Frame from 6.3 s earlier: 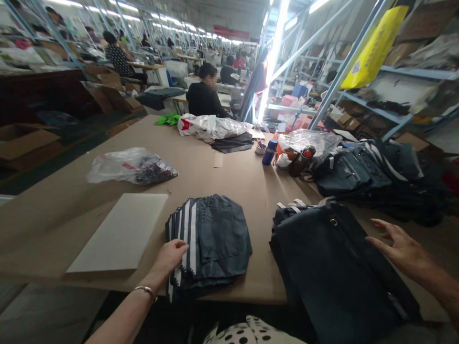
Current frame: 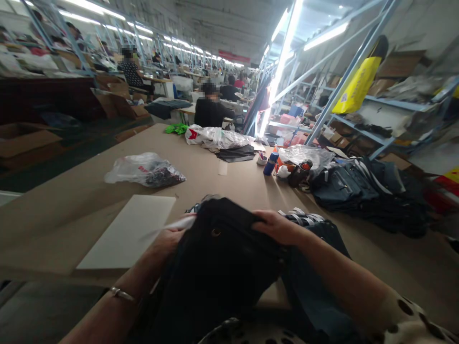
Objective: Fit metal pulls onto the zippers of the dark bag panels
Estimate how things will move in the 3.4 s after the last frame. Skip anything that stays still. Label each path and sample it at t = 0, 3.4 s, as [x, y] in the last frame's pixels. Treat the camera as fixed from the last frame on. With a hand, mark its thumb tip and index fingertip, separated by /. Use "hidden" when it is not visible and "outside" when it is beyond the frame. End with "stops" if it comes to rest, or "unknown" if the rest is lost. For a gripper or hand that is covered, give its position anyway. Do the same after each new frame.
right hand: [253, 227]/[249, 226] [311, 218]/[305, 214]

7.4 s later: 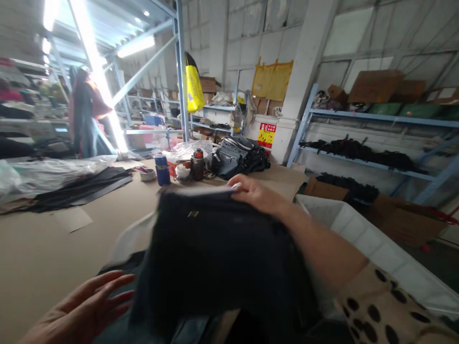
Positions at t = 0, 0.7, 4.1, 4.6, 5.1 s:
dark zippered bag panel: [219, 258] [243, 215] hidden hidden hidden
dark zippered bag panel: hidden [148, 320] [151, 224] [177, 199] [236, 220]
right hand: [230, 199]/[225, 192] outside [197, 189]/[200, 196] [218, 159]/[227, 165] [210, 199]/[207, 189]

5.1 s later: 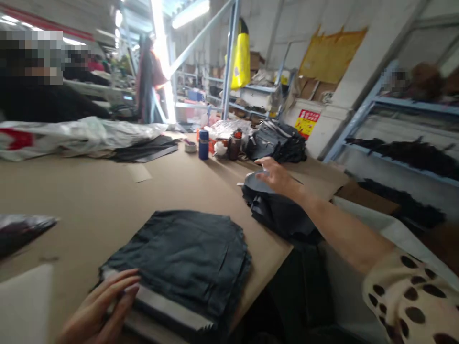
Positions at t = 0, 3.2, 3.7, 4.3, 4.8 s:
dark zippered bag panel: [280, 205] [294, 199] [294, 199] hidden hidden
dark zippered bag panel: [183, 263] [163, 327] [208, 269] [279, 208] [288, 202]
dark zippered bag panel: hidden hidden [131, 278] [131, 278] [185, 281]
right hand: [255, 179]/[253, 169] [203, 258]/[202, 263] [220, 223]/[224, 226] [254, 183]/[251, 173] [174, 302]/[185, 302]

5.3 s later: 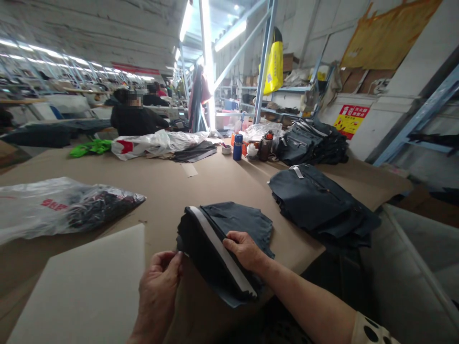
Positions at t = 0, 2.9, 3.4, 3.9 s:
dark zippered bag panel: [229, 241] [220, 254] [207, 231] [319, 189]
left hand: [186, 250]/[179, 254] [188, 221]/[186, 223] unknown
right hand: [222, 242]/[230, 250] [229, 213]/[220, 212] [238, 205]/[234, 204] [325, 146]/[326, 138]

